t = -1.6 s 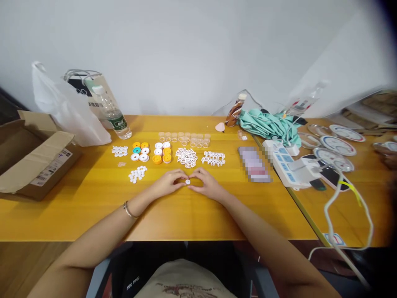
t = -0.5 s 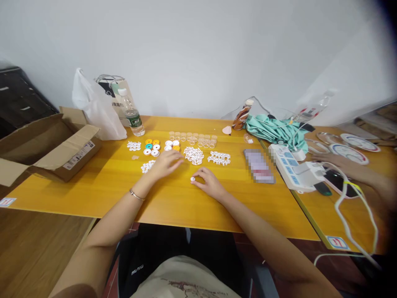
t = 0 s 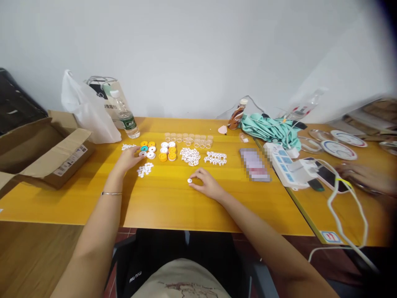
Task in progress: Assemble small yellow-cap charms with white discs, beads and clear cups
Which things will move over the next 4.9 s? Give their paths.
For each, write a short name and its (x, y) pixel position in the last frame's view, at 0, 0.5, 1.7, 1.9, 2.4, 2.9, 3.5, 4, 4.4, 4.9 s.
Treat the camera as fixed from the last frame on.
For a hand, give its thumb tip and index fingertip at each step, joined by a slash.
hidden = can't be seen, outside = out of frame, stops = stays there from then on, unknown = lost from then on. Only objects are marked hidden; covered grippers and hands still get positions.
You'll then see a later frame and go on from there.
white round cap: (142, 154) (142, 153) (193, 178) stops
left hand: (145, 156)/(143, 149) (145, 154)/(142, 148) (194, 184)/(196, 174) (183, 173)/(187, 165) (124, 161)/(125, 161) (129, 161)/(128, 162) (165, 161)/(164, 161) (188, 176)/(192, 174) (190, 177)/(194, 174) (187, 179)/(193, 177)

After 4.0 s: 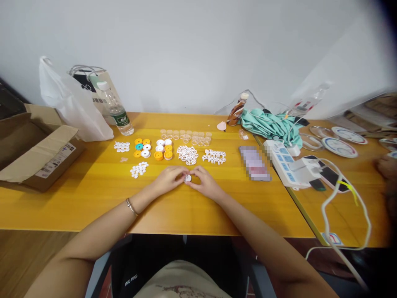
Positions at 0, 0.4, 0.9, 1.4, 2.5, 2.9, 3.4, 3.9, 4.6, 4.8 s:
left hand: (185, 176)/(189, 174) (186, 178)/(191, 174) (184, 179)/(190, 178) (182, 181)/(186, 180) (183, 183)/(188, 178) (183, 183)/(188, 179) (182, 184)/(188, 180) (183, 184)/(187, 180) (138, 164)/(137, 164) (142, 168)/(142, 168)

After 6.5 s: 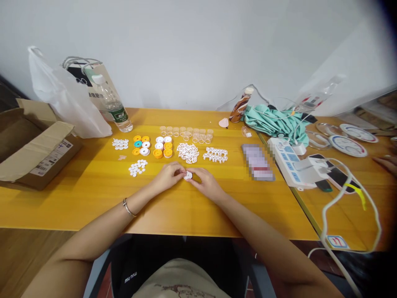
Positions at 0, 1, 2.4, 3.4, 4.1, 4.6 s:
left hand: (185, 174)/(186, 174) (175, 165)/(176, 165) (143, 166)/(144, 166) (187, 178)/(187, 170) stops
right hand: (188, 179)/(185, 171) (188, 179)/(187, 171) (191, 179)/(187, 173) (195, 174)/(190, 172) (193, 177)/(189, 176) (193, 178)/(189, 178)

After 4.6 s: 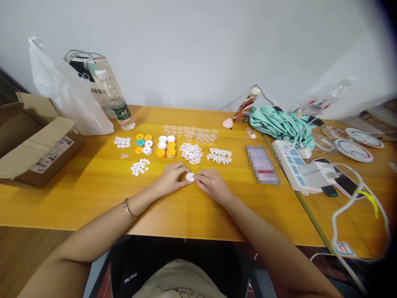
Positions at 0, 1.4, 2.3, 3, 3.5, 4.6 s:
yellow round cap: (161, 152) (161, 152) (160, 152) (170, 153) (179, 160) (186, 169)
left hand: (191, 182)/(191, 174) (193, 180)/(193, 172) (163, 156)/(158, 149) (167, 153)/(170, 151) (176, 162)/(175, 163) (184, 173)/(185, 162)
right hand: (196, 179)/(193, 179) (192, 180)/(195, 168) (191, 181)/(193, 171) (191, 181)/(192, 171) (189, 176)/(189, 165) (188, 179)/(188, 166)

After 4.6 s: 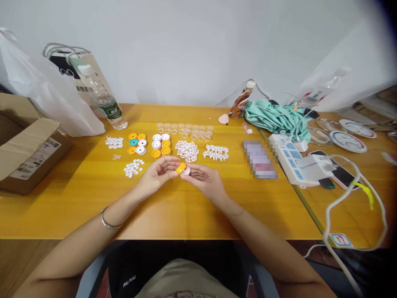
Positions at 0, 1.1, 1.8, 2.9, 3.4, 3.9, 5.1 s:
white round cap: (185, 171) (186, 170) (185, 172) (183, 177) (183, 179) (184, 179) (185, 177)
yellow round cap: (181, 168) (174, 163) (171, 174) hidden hidden hidden (173, 174)
left hand: (178, 173)/(179, 161) (172, 169)/(174, 155) (177, 176)/(183, 166) (183, 178)/(183, 174) (182, 180)/(183, 176) (182, 181)/(185, 178) (171, 176)/(178, 167)
right hand: (183, 178)/(183, 164) (186, 177)/(187, 163) (186, 179)/(185, 166) (181, 186)/(181, 171) (182, 187)/(181, 172) (182, 187)/(180, 174) (187, 184)/(185, 170)

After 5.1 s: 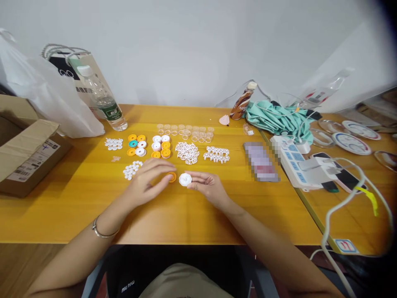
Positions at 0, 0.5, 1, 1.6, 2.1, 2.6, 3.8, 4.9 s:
yellow round cap: (172, 177) (174, 172) (178, 174) (182, 178) (184, 180) stops
left hand: (171, 179)/(178, 170) (172, 177)/(178, 167) (177, 180)/(182, 167) (179, 184)/(186, 172) (180, 186)/(188, 174) (181, 189)/(189, 178) (183, 185)/(187, 178) (184, 182)/(186, 168)
right hand: (187, 187)/(185, 172) (190, 181)/(189, 168) (188, 185)/(188, 170) (188, 187)/(186, 173) (185, 188)/(184, 173) (185, 190)/(183, 176) (184, 184)/(184, 179) (196, 167)/(193, 167)

